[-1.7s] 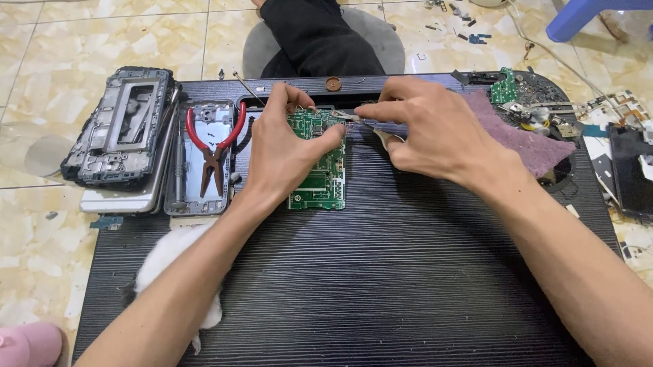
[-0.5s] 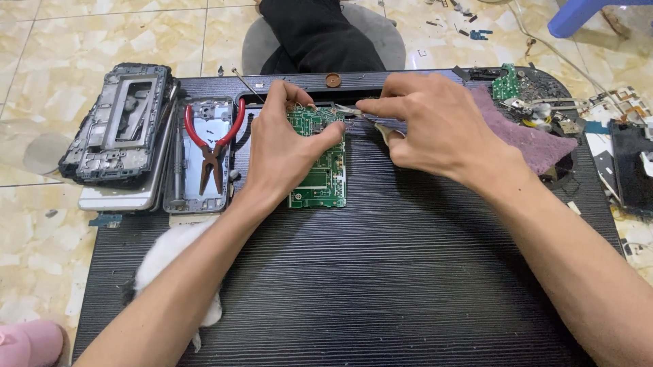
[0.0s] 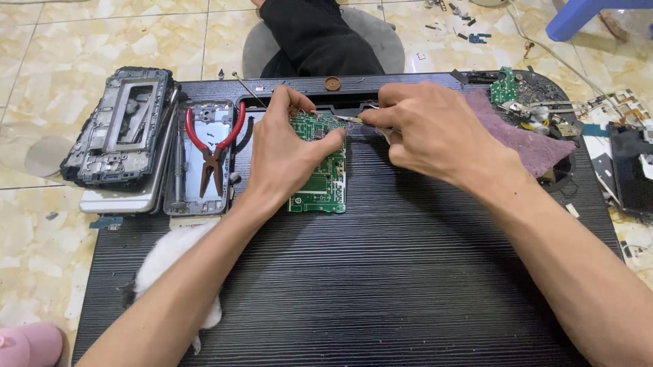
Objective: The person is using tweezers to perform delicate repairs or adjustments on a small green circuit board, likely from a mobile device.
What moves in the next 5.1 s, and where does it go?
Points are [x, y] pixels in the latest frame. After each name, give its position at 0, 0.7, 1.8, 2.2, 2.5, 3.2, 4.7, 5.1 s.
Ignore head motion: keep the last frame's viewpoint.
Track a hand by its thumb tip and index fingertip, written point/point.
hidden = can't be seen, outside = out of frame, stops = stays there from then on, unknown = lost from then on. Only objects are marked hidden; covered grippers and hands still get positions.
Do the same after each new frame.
green circuit board: [319, 165] [319, 166] [318, 167] [318, 167] [319, 166] [326, 158] [299, 177] [306, 187]
small white-handled scissors: [374, 126] [375, 127] [377, 130] [379, 128] [380, 129] [402, 138] [275, 98] [299, 109]
metal tweezers: hidden hidden hidden hidden hidden hidden [389, 116] [328, 100]
left hand: [338, 133]/[308, 115] [339, 132]/[309, 115] [341, 134]/[313, 115] [345, 135]/[317, 117] [344, 133]/[316, 115] [357, 145]/[320, 107] [289, 98]/[303, 100] [339, 99]/[333, 112]
right hand: [403, 127]/[367, 121] [397, 132]/[363, 116] [401, 129]/[368, 128] [399, 129]/[366, 119] [398, 131]/[366, 125] [410, 141]/[399, 131] [409, 120]/[412, 114] [336, 126]/[340, 115]

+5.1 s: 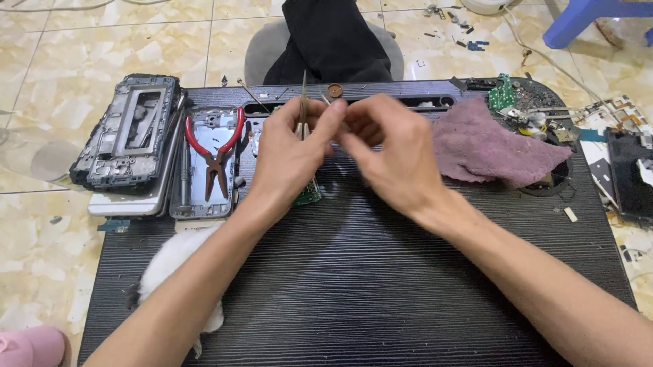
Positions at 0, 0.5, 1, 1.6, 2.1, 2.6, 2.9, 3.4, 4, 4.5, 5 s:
green circuit board: [309, 190] [306, 185] [284, 167] [290, 168] [291, 169] [291, 171] [290, 170] [290, 170] [291, 171] [348, 181] [354, 182]
small white-handled scissors: [303, 114] [276, 106] [241, 108] [255, 101] [258, 104] [259, 106] [252, 104] [248, 101] [255, 103] [328, 101] [323, 114]
metal tweezers: [331, 105] hidden hidden [274, 89] [277, 89] [276, 90] [269, 89] [265, 89] [272, 89] [344, 90] [357, 153]
purple cloth: [492, 148] [501, 146] [341, 164] [378, 159] [496, 118] [509, 124] [367, 153] [353, 137] [437, 129] [497, 120] [514, 134]
left hand: [342, 105]/[335, 117] [296, 103]/[296, 121] [252, 95]/[256, 111] [269, 96]/[270, 118] [274, 96]/[273, 116] [276, 98]/[273, 117] [268, 95]/[266, 118] [254, 94]/[266, 107] [265, 97]/[274, 109] [348, 99]/[346, 115] [344, 102]/[353, 115]
right hand: [339, 130]/[342, 120] [443, 133]/[457, 127] [302, 173]/[300, 155] [337, 176]/[326, 156] [448, 109]/[445, 98] [473, 117]/[467, 106] [316, 171]/[325, 155] [316, 134]/[315, 126] [420, 139]/[413, 130] [467, 113]/[461, 102] [346, 115]/[346, 115]

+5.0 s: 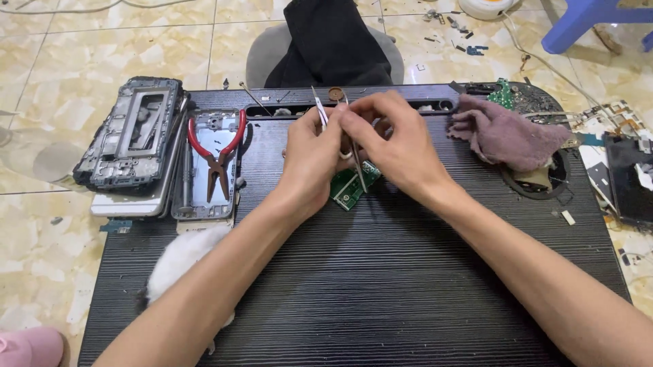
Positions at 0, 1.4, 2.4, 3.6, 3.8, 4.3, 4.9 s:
green circuit board: [352, 181] [336, 161] [353, 172] stops
small white-handled scissors: [321, 114] hidden [275, 125] stops
metal tweezers: [355, 153] [358, 183] [421, 129] [423, 118] [418, 124] [411, 129] [410, 121]
left hand: [342, 103]/[351, 115] [314, 132]/[294, 125] [363, 159]/[335, 128] [366, 164]/[342, 131] stops
right hand: [344, 115]/[344, 116] [351, 175]/[354, 155] [382, 136]/[385, 126] [382, 124]/[394, 120] [376, 134]/[387, 131] [371, 135]/[383, 132] [379, 134]/[386, 125]

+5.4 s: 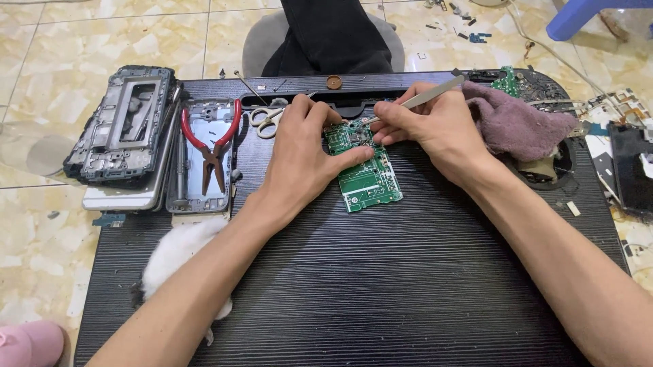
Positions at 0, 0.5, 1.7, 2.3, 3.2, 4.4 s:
metal tweezers: [415, 101] [422, 104] [407, 121] [416, 101] [415, 114] [419, 112]
left hand: [370, 152]/[337, 123] [369, 150]/[337, 124] [368, 147]/[338, 123] [369, 148]/[339, 124] [385, 173]/[343, 123] [384, 171]/[345, 123]
right hand: [376, 106]/[387, 117] [381, 102]/[395, 120] [362, 125]/[374, 134] [373, 105]/[387, 117] [369, 118]/[383, 126] [371, 113]/[393, 122]

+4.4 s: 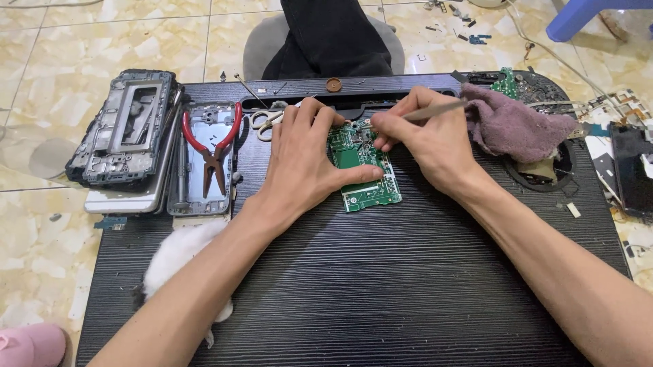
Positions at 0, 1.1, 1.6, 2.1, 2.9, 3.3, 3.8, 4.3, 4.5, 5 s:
metal tweezers: [418, 114] [419, 104] [417, 113] [416, 114] [420, 106] [419, 113] [426, 105] [454, 91] [447, 91] [442, 98]
right hand: [371, 116]/[392, 125] [374, 104]/[397, 118] [368, 124]/[393, 128] [368, 123]/[389, 128] [375, 108]/[393, 119] [370, 121]/[394, 128] [381, 101]/[401, 114] [417, 75]/[440, 93] [408, 80]/[432, 95] [393, 98]/[408, 100]

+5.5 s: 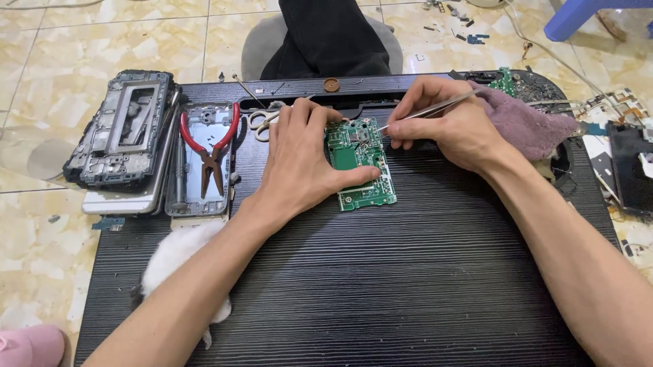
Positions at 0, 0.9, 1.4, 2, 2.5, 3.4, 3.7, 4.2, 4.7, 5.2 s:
green circuit board: [360, 164] [358, 166] [346, 165] [345, 164] [345, 164] [344, 162] [345, 163] [344, 163] [340, 157] [342, 149]
metal tweezers: [428, 110] [424, 98] [423, 100] [421, 105] [416, 106] [411, 96] [411, 90] [410, 114] [403, 106] [431, 95]
left hand: [377, 172]/[341, 122] [380, 171]/[336, 122] [373, 175]/[334, 135] [368, 172]/[341, 132] [370, 171]/[340, 132] [371, 167]/[339, 135] [370, 167]/[339, 135] [371, 169]/[341, 134] [363, 173]/[338, 121] [368, 164]/[333, 118]
right hand: [386, 129]/[398, 119] [384, 108]/[399, 105] [382, 116]/[391, 107] [378, 117]/[391, 115] [373, 117]/[390, 119] [375, 118]/[391, 122] [373, 116]/[395, 114] [374, 130]/[388, 129] [368, 124]/[382, 117] [386, 104]/[399, 108]

